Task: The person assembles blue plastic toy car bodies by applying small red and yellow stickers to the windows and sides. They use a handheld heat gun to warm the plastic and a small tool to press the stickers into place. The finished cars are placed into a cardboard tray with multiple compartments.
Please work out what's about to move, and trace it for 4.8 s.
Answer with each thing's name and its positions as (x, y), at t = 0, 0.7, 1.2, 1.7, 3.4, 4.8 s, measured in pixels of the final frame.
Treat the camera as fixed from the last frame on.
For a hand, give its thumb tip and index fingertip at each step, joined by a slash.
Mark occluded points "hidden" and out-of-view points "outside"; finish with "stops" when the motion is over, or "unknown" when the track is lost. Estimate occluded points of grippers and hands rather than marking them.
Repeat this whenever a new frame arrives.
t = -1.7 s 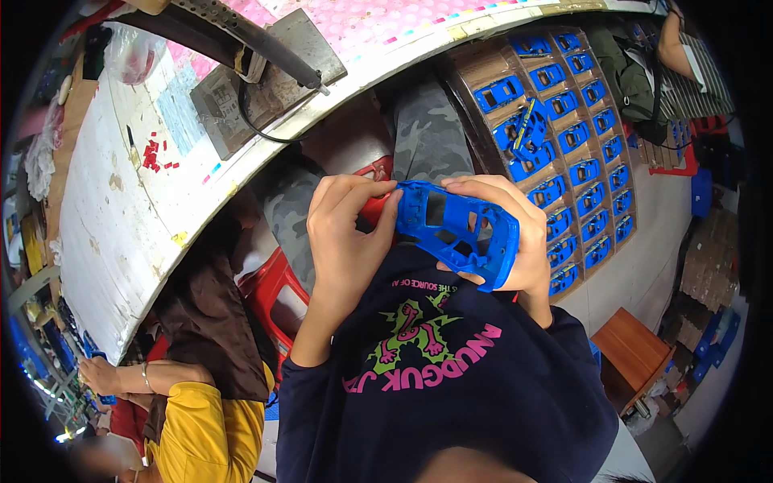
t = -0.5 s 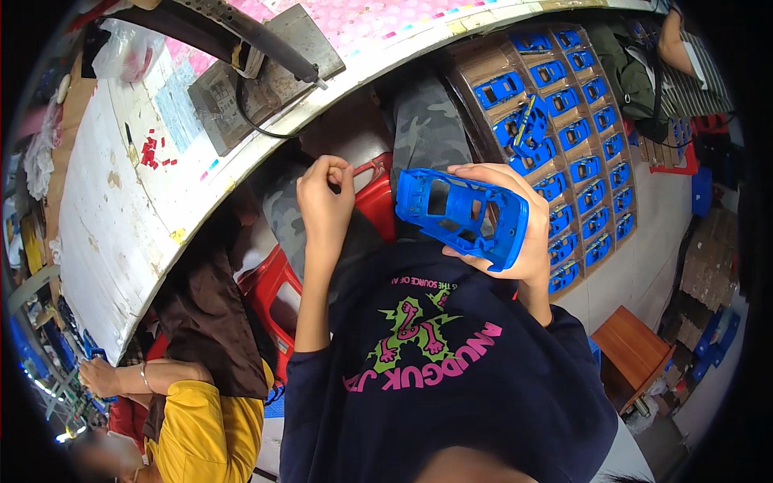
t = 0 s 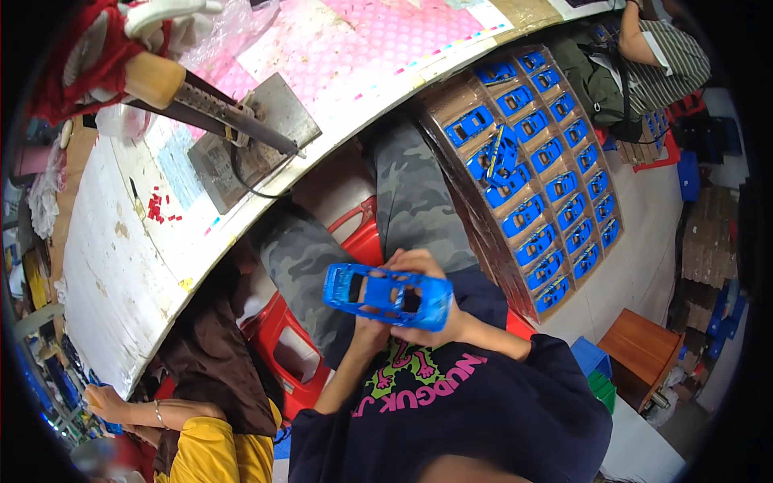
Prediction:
blue toy car body: (388, 297) (104, 291) (98, 319) (98, 319) hidden hidden
blue toy car body: hidden outside outside (494, 13) (441, 9) (457, 25)
small red plastic taillight piece: hidden hidden hidden hidden (168, 252) (154, 293)
left hand: (372, 319)/(379, 264) (117, 281)/(109, 291) (157, 221)/(154, 215) (168, 231)/(163, 225) (160, 257)/(157, 252) (154, 295)/(144, 293)
right hand: (392, 326)/(395, 266) outside outside (511, 3)/(511, 9) (444, 17)/outside (147, 190)/(145, 178)

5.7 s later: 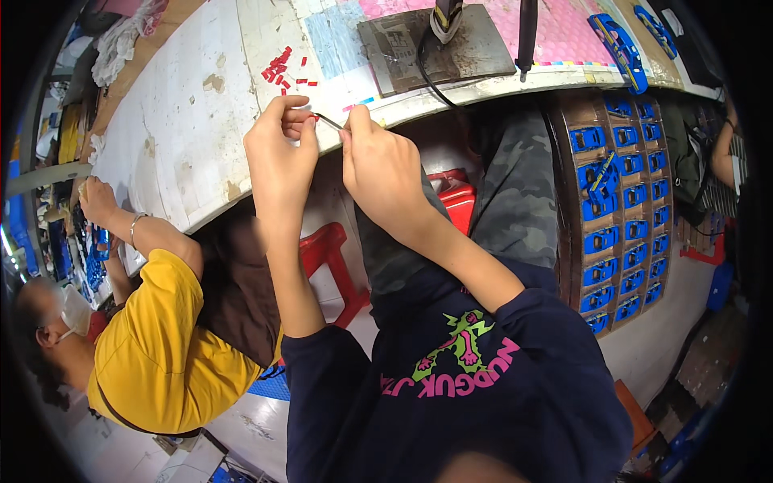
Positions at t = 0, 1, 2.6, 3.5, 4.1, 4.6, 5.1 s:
small metal blade tool: (332, 123) (323, 124) (349, 115) (319, 125) (343, 124) (331, 129) (258, 118)
small red plastic taillight piece: (314, 117) (313, 117) hidden hidden (314, 118) (315, 121) (236, 169)
left hand: (308, 120)/(306, 105) (307, 121)/(307, 112) (331, 115)/(326, 108) (308, 132)/(305, 128) (307, 127)/(305, 122) (311, 126)/(310, 120) (236, 174)/(231, 166)
right hand: (349, 136)/(356, 131) (347, 156)/(343, 140) (364, 125)/(370, 116) (332, 156)/(333, 130) (351, 147)/(362, 143) (350, 156)/(352, 145) (273, 153)/(273, 121)

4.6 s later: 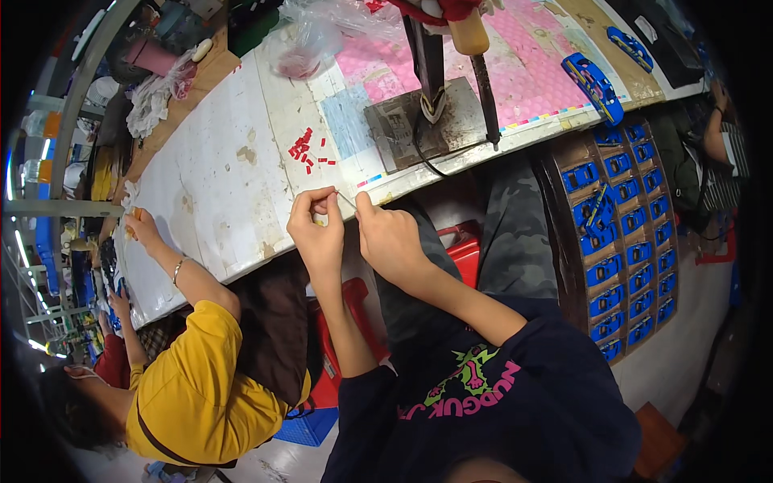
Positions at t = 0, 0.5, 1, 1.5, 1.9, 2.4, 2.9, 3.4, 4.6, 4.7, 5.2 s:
blue toy car body: (593, 87) (593, 87) (593, 87) (601, 118) (549, 305) (599, 160) (593, 90) stops
small metal blade tool: (348, 200) (288, 191) (270, 191) (270, 191) (270, 191) (270, 191) (270, 191) (259, 187) (357, 204) stops
small red plastic taillight piece: (335, 192) (271, 233) (287, 285) (456, 285) (518, 283) (495, 286) (445, 306) (332, 334) (342, 200) stops
left hand: (332, 197)/(331, 192) (271, 237)/(267, 230) (285, 288)/(280, 277) (450, 287)/(443, 279) (509, 291)/(508, 271) (488, 293)/(486, 276) (440, 311)/(434, 301) (329, 334)/(317, 331) (337, 203)/(336, 199) stops
right hand: (365, 222)/(366, 213) (301, 220)/(300, 193) (490, 258)/(494, 255) (597, 137)/(603, 122) (577, 314)/(499, 280) (599, 194)/(606, 154) (524, 203)/(527, 198) (286, 202)/(282, 188) (368, 211)/(378, 207) (368, 213)/(377, 209) (372, 221)/(375, 213)

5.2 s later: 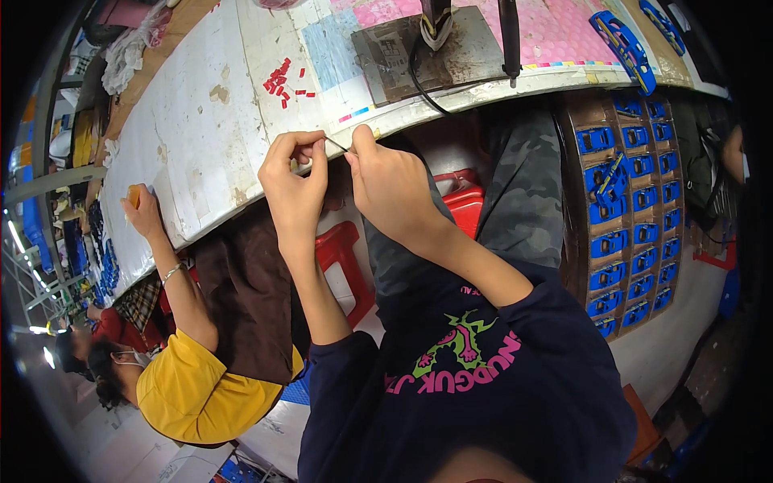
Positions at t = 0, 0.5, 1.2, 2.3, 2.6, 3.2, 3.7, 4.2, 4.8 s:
blue toy car body: (624, 51) (624, 51) (624, 51) (624, 51) (621, 44) (550, 278) (544, 277) (545, 288) (548, 287)
small metal blade tool: (338, 145) (333, 147) (337, 148) (260, 148) stops
small red plastic taillight piece: (322, 136) (322, 139) (322, 137) (278, 233) (372, 245) (537, 263) (529, 275) (529, 284) (534, 290)
left hand: (317, 142)/(317, 136) (316, 143)/(315, 139) (318, 141)/(316, 137) (273, 236)/(265, 230) (364, 247)/(357, 243) (522, 267)/(530, 247) (521, 281)/(528, 263) (524, 298)/(534, 262) (524, 298)/(524, 282)
right hand: (357, 162)/(361, 154) (356, 175)/(351, 157) (355, 168)/(357, 157) (435, 240)/(430, 229) (616, 52)/(648, 55) (562, 309)/(550, 230) (552, 309)/(548, 230) (552, 318)/(551, 237) (554, 319)/(545, 235)

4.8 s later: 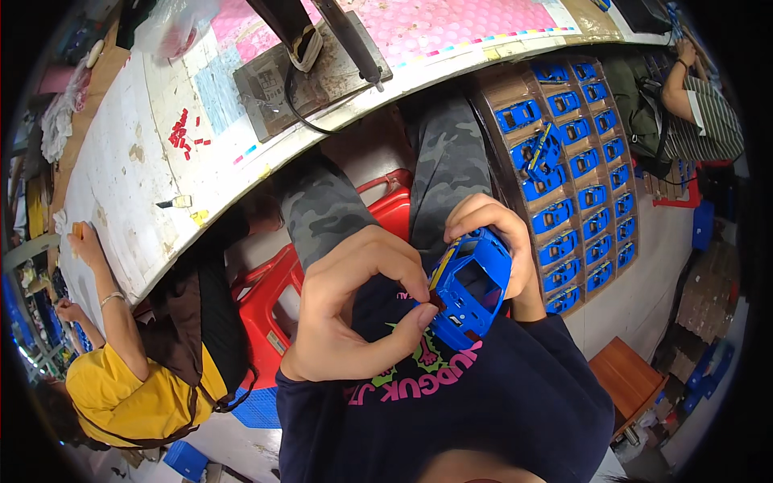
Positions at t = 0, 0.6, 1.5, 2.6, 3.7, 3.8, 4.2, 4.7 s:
blue toy car body: (469, 287) (465, 281) (429, 279) (436, 290) (439, 293) (440, 293) (444, 302) (460, 302)
small red plastic taillight piece: hidden hidden (177, 123) hidden (403, 306) (402, 304) (417, 322) (437, 319)
left hand: (426, 313)/(418, 299) (425, 308)/(424, 273) (181, 127)/(177, 121) (305, 248)/(298, 236) (386, 314)/(393, 294) (387, 314)/(396, 292) (411, 335)/(426, 303) (427, 310)/(441, 285)
right hand: (482, 318)/(455, 235) (478, 310)/(461, 225) (442, 307)/(429, 239) (460, 317)/(430, 248) (464, 320)/(430, 252) (465, 320)/(429, 252) (481, 324)/(425, 264) (496, 318)/(420, 266)

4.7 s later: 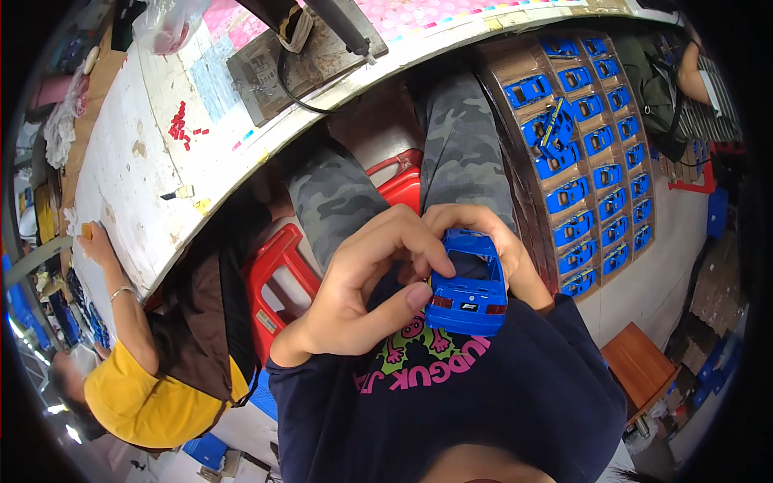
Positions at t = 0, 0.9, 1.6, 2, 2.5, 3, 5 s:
blue toy car body: (466, 284) (468, 289) (471, 297) (475, 301) (478, 297) (471, 294) (448, 291)
small red plastic taillight piece: (441, 302) hidden hidden (452, 332) (454, 326) (444, 320) (423, 296)
left hand: (429, 293)/(443, 266) (438, 317)/(447, 305) (456, 335)/(460, 324) (461, 353)/(469, 310) (469, 325)/(448, 332) (449, 314)/(440, 324) (420, 304)/(422, 307)
right hand: (505, 302)/(426, 246) (508, 309)/(428, 249) (511, 302)/(414, 267) (516, 291)/(414, 261) (522, 297)/(417, 273) (513, 300)/(414, 266) (469, 319)/(432, 233)

